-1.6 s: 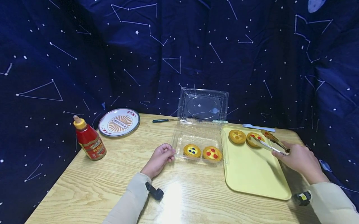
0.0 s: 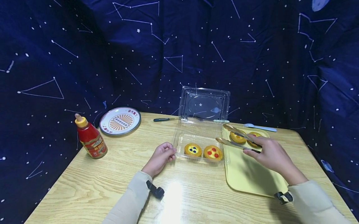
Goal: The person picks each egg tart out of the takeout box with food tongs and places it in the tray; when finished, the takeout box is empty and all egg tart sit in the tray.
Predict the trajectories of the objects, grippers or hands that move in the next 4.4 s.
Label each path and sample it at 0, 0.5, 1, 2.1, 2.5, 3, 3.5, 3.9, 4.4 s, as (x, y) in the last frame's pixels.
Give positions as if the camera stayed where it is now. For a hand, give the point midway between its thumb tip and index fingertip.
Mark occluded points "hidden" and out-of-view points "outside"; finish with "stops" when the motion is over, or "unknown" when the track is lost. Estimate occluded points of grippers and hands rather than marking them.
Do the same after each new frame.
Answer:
metal food tongs: (244, 141) (231, 144) (222, 147) (217, 148) (216, 149) (216, 149) (220, 146) (225, 144) (238, 144)
egg tart with blueberries: (193, 151) (193, 151) (193, 151) (193, 151) (193, 151) (193, 148) (197, 143) (201, 140) (213, 136)
right hand: (248, 142) (235, 144) (225, 147) (217, 149) (216, 150) (216, 150) (221, 147) (227, 146) (240, 144)

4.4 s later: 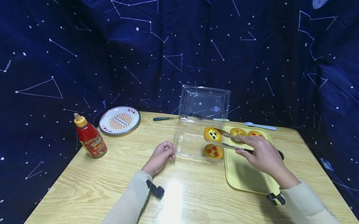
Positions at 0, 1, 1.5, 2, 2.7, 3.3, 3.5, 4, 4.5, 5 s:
metal food tongs: (238, 143) (266, 148) (269, 156) (267, 158) (266, 159) (259, 150) (252, 149) (237, 148) (233, 148) (232, 148)
egg tart with blueberries: (213, 135) (239, 136) (244, 146) (242, 150) stops
right hand: (240, 143) (267, 148) (271, 155) (268, 159) (268, 160) (261, 150) (254, 148) (239, 147) (236, 149) (234, 148)

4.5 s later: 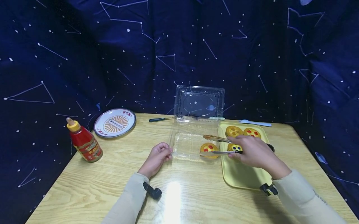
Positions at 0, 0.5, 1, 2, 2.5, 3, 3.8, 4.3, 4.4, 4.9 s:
metal food tongs: (228, 146) (227, 146) (226, 146) (222, 146) (225, 143) (236, 144) (265, 147) (276, 152) (278, 154) (278, 158)
egg tart with red berries: (210, 151) (210, 151) (210, 151) (207, 148) (208, 143) (218, 141) (242, 140) (256, 144) (257, 145) (259, 151)
right hand: (231, 147) (229, 146) (228, 147) (225, 148) (227, 144) (239, 144) (265, 147) (279, 152) (281, 154) (282, 159)

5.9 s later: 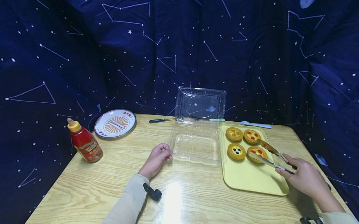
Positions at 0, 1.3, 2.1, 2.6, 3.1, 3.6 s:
metal food tongs: (279, 160) (289, 148) (291, 153) stops
right hand: (281, 161) (296, 150) (294, 157) (294, 161) (295, 150) (285, 146)

